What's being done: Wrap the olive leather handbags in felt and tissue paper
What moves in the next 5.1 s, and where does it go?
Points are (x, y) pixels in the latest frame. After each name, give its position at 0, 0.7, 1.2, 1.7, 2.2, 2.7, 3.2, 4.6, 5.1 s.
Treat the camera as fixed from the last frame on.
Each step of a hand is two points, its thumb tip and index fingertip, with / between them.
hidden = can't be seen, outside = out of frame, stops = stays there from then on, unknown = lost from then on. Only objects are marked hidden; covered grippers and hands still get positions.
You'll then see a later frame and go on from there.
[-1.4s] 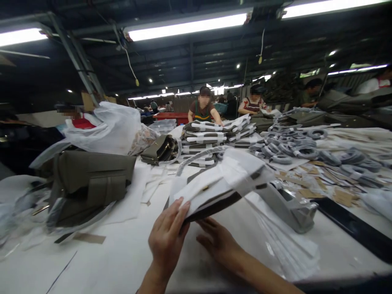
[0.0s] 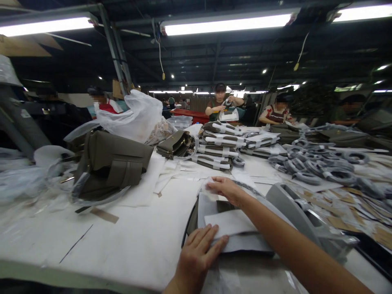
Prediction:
long translucent tissue strip: (211, 200) (215, 239) (221, 274) (226, 267) (230, 259) (233, 274) (240, 292) outside (230, 277)
left hand: (215, 246)/(228, 238) (215, 248)/(218, 235) (208, 245)/(219, 233) (214, 249)/(224, 236) (215, 249)/(224, 236) (215, 250)/(223, 236) (217, 264)/(224, 235) (216, 249)/(227, 237) (214, 254)/(226, 238)
right hand: (205, 184)/(206, 185) (224, 243)/(218, 245) (233, 276)/(221, 281) (224, 205)/(221, 204) (208, 204)/(210, 211) (234, 240)/(218, 229) (239, 247)/(224, 235) outside (246, 262)/(233, 264)

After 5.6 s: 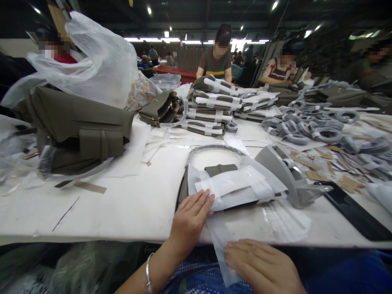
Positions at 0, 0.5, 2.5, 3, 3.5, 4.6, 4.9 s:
long translucent tissue strip: (222, 245) (220, 227) (209, 198) stops
piece of clear tape: hidden hidden hidden (337, 197) (314, 214) (206, 188) (205, 186)
right hand: (244, 270)/(228, 262) (242, 224)/(227, 226) unknown

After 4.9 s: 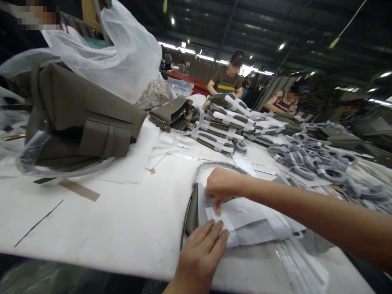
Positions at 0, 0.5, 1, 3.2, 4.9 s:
olive leather handbag wrapped in white felt: (236, 216) (236, 216) (236, 216) (228, 199) (263, 222)
long translucent tissue strip: (224, 225) (224, 225) (224, 225) (210, 209) (251, 236)
coiled strap wrapped in tissue: hidden hidden hidden (328, 156) (298, 159)
left hand: (221, 245)/(228, 232) (224, 249)/(230, 234) (222, 245)/(230, 234) (184, 164)/(186, 153) (319, 152)/(277, 161)
right hand: (214, 212)/(217, 198) (210, 181)/(210, 181) (209, 202)/(210, 197) (330, 164)/(330, 160) (328, 193)/(323, 191)

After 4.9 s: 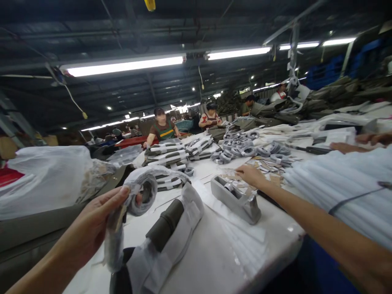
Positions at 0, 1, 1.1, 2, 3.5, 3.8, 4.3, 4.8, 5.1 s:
olive leather handbag wrapped in white felt: (162, 241) (145, 266) (147, 266) (145, 278) (139, 285) (138, 286) (138, 289) (135, 293) (139, 291)
long translucent tissue strip: (144, 263) outside outside outside outside outside outside outside outside
coiled strap wrapped in tissue: (141, 194) (140, 199) (144, 196) (154, 194) (152, 198) (152, 198) (151, 203) stops
small paper wrapping strip: hidden hidden hidden (146, 204) (140, 209) (138, 212) (135, 217) stops
left hand: (131, 192)/(140, 199) (128, 200)/(143, 210) (129, 199)/(143, 211) (140, 207)/(148, 212) (133, 216)/(136, 209) (135, 214)/(139, 210) (131, 216)/(134, 220) (129, 215)/(133, 218) (125, 229)/(136, 209)

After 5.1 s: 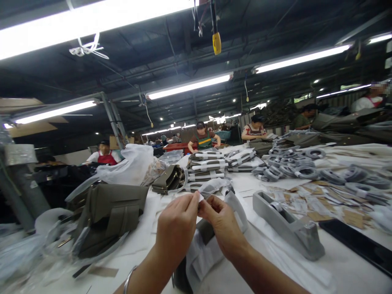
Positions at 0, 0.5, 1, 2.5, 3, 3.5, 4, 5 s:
olive leather handbag wrapped in white felt: (203, 247) (205, 245) (209, 239) (207, 240) (207, 246) (207, 246) (210, 245) (210, 237)
coiled strap wrapped in tissue: (211, 191) (209, 192) (198, 197) (210, 208) (208, 218) (210, 217) (212, 219) (201, 209)
small paper wrapping strip: (200, 198) (201, 197) (196, 199) (207, 204) (207, 209) (208, 210) (210, 211) (202, 205)
piece of clear tape: hidden hidden hidden (221, 223) (207, 209) (212, 210) (215, 208) hidden
left hand: (196, 203)/(201, 193) (201, 203)/(200, 191) (200, 200)/(196, 195) (207, 209)/(206, 204) (204, 216)/(206, 206) (204, 217)/(206, 208) (209, 218)/(209, 211) (199, 216)/(192, 197)
right hand: (201, 199)/(201, 207) (204, 199)/(198, 200) (268, 203)/(266, 201) (228, 222)/(225, 228) (208, 210)/(211, 224) (214, 216)/(209, 225) (216, 213)/(214, 218) (230, 200)/(226, 210)

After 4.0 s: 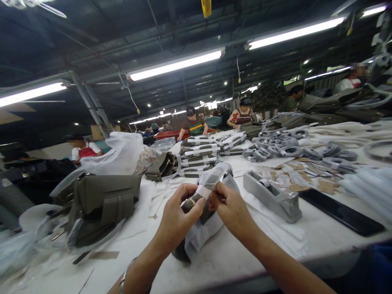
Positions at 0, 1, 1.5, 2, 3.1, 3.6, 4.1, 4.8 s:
olive leather handbag wrapped in white felt: (205, 222) (204, 214) stops
long translucent tissue strip: (196, 236) (193, 229) (191, 225) stops
coiled strap wrapped in tissue: (206, 199) (194, 191) (196, 188) stops
small paper wrapping strip: (203, 192) (196, 187) (197, 179) stops
brown hang tag with string: hidden hidden (276, 173) (276, 152) (249, 242) (253, 240) (267, 244) (210, 224)
left hand: (202, 199)/(202, 192) (193, 198)/(185, 181) unknown
right hand: (209, 194)/(208, 199) (222, 180)/(218, 190) (270, 177)/(272, 177) (273, 151)/(272, 155) (241, 233)/(238, 219) (245, 221)/(243, 224) (251, 214)/(252, 223) (199, 206)/(200, 212)

